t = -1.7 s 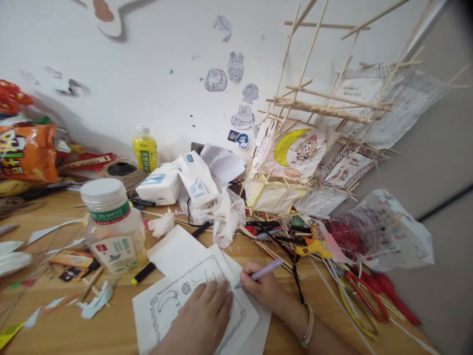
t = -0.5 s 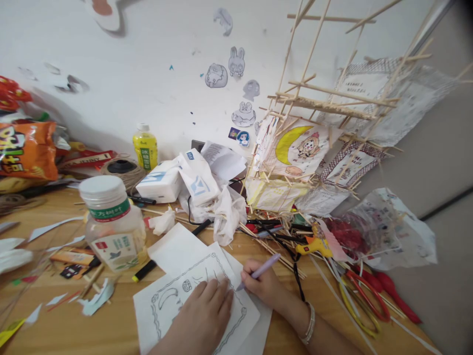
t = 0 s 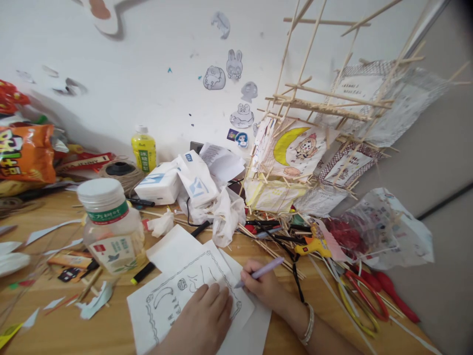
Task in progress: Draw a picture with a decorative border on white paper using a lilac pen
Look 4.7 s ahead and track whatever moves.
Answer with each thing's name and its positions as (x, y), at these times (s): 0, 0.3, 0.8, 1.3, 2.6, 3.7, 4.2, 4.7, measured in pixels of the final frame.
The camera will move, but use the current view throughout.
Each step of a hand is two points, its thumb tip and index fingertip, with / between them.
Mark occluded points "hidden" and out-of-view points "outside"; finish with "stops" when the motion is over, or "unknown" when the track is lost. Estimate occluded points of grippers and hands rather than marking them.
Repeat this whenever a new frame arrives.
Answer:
lilac pen: (261, 272) (259, 274) (258, 272) (263, 269) (257, 272) (249, 280) (290, 257) (283, 255)
white paper with bordered drawing: (190, 307) (190, 307) (190, 307) (185, 304) (186, 304) (208, 293) (236, 251) (237, 254)
right hand: (239, 274)/(248, 285) (239, 276)/(247, 286) (238, 275)/(249, 284) (241, 271)/(250, 284) (240, 275)/(249, 284) (241, 272)/(235, 264) (275, 240)/(280, 231) (268, 247)/(271, 233)

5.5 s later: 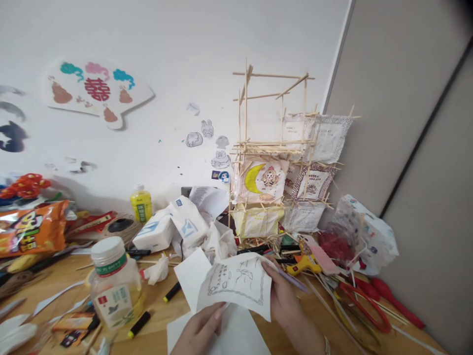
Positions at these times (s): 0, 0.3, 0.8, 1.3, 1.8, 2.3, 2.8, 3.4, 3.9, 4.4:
lilac pen: (285, 275) (283, 284) (278, 281) (278, 292) (283, 283) (280, 285) (278, 288) (267, 293) (260, 300) (269, 293)
white paper with bordered drawing: (235, 282) (224, 276) (214, 296) (211, 285) (218, 277) (216, 287) (218, 286) (213, 283) (207, 281) (206, 278)
left hand: (224, 310)/(225, 330) (203, 289)/(199, 313) (180, 283)/(179, 291) (181, 275)/(177, 289) (186, 274)/(172, 298) (187, 273)/(177, 295) (190, 275)/(178, 298) (186, 273)/(179, 289) (181, 271)/(178, 284) (177, 269)/(177, 281)
right hand: (262, 264)/(263, 261) (254, 277)/(249, 262) (251, 282)/(254, 275) (253, 285)/(255, 278) (257, 275)/(261, 271) (255, 280)/(257, 275) (256, 279)/(256, 276) (251, 284)/(249, 278) (246, 290)/(245, 283) (250, 274)/(244, 283)

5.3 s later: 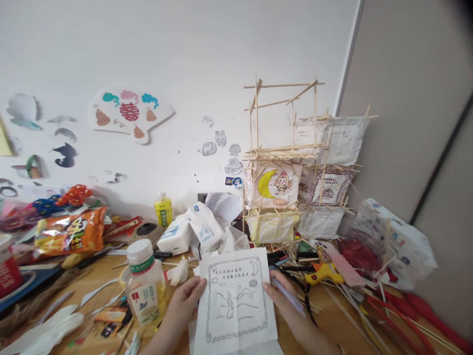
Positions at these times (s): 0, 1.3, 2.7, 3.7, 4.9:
white paper with bordered drawing: (236, 302) (244, 314) (247, 315) (248, 316) (248, 311)
left hand: (210, 280)/(209, 292) (219, 289)/(212, 307) (221, 290)/(210, 308) (221, 291)/(211, 309) (221, 292)/(212, 312)
right hand: (265, 284)/(260, 280) (267, 289)/(262, 269) stops

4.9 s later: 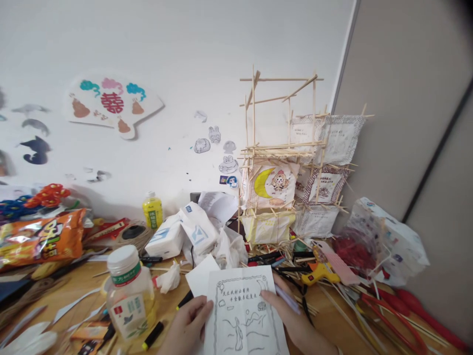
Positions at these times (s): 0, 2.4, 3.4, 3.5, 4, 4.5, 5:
lilac pen: (286, 299) (275, 315) (269, 348) (267, 353) (271, 346) (305, 293) (278, 317)
white paper with bordered drawing: (244, 319) (248, 320) (261, 340) (261, 340) (259, 337) (262, 332) (259, 328)
left hand: (215, 299)/(205, 321) (208, 321)/(213, 327) (212, 325)/(212, 330) (212, 324)/(213, 328) (207, 322)/(216, 293) (210, 322)/(219, 313) (209, 320)/(215, 312)
right hand: (265, 292)/(261, 273) (268, 302)/(258, 285) (250, 343)/(242, 321) (250, 348)/(240, 326) (248, 341)/(244, 319) (291, 271)/(278, 268) (260, 304)/(251, 296)

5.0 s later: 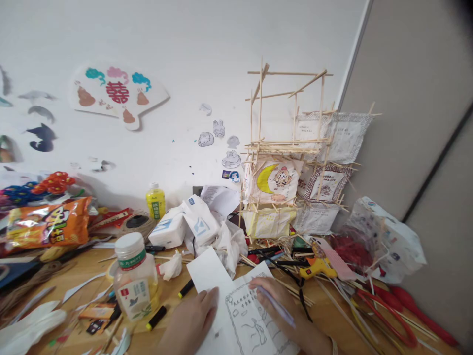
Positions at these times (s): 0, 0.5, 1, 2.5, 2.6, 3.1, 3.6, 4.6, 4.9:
lilac pen: (276, 306) (266, 333) (266, 334) (272, 297) (281, 294) (260, 305) (256, 288) (246, 305) (246, 305)
white paper with bordered drawing: (256, 316) (256, 314) (260, 326) (275, 329) (271, 327) (261, 347) outside outside outside
left hand: (209, 307)/(215, 300) (210, 306)/(211, 308) (211, 307)/(213, 308) (214, 309)/(214, 314) (214, 308)/(213, 314) (224, 321)/(227, 317) (230, 353)/(230, 317) (226, 350)/(226, 324) (225, 351)/(226, 323)
right hand: (258, 293)/(250, 286) (242, 342)/(235, 315) (242, 340)/(234, 316) (257, 281)/(253, 283) (256, 276)/(254, 276) (251, 288)/(245, 289) (234, 295)/(234, 304) (225, 308)/(238, 322) (225, 308)/(238, 322)

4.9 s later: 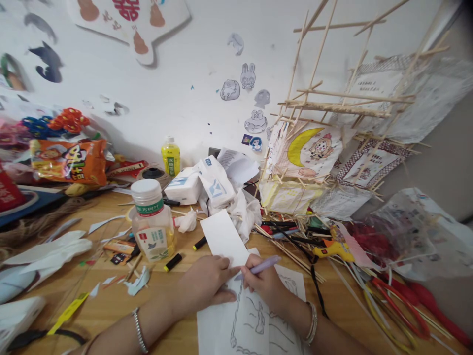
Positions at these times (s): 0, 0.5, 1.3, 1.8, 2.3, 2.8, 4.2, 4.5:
left hand: (233, 300)/(235, 278) (233, 299)/(235, 278) (233, 300)/(235, 277) (232, 300)/(234, 277) (231, 300)/(235, 278) (230, 292)/(233, 277) (233, 302)/(240, 270) (233, 303)/(240, 268)

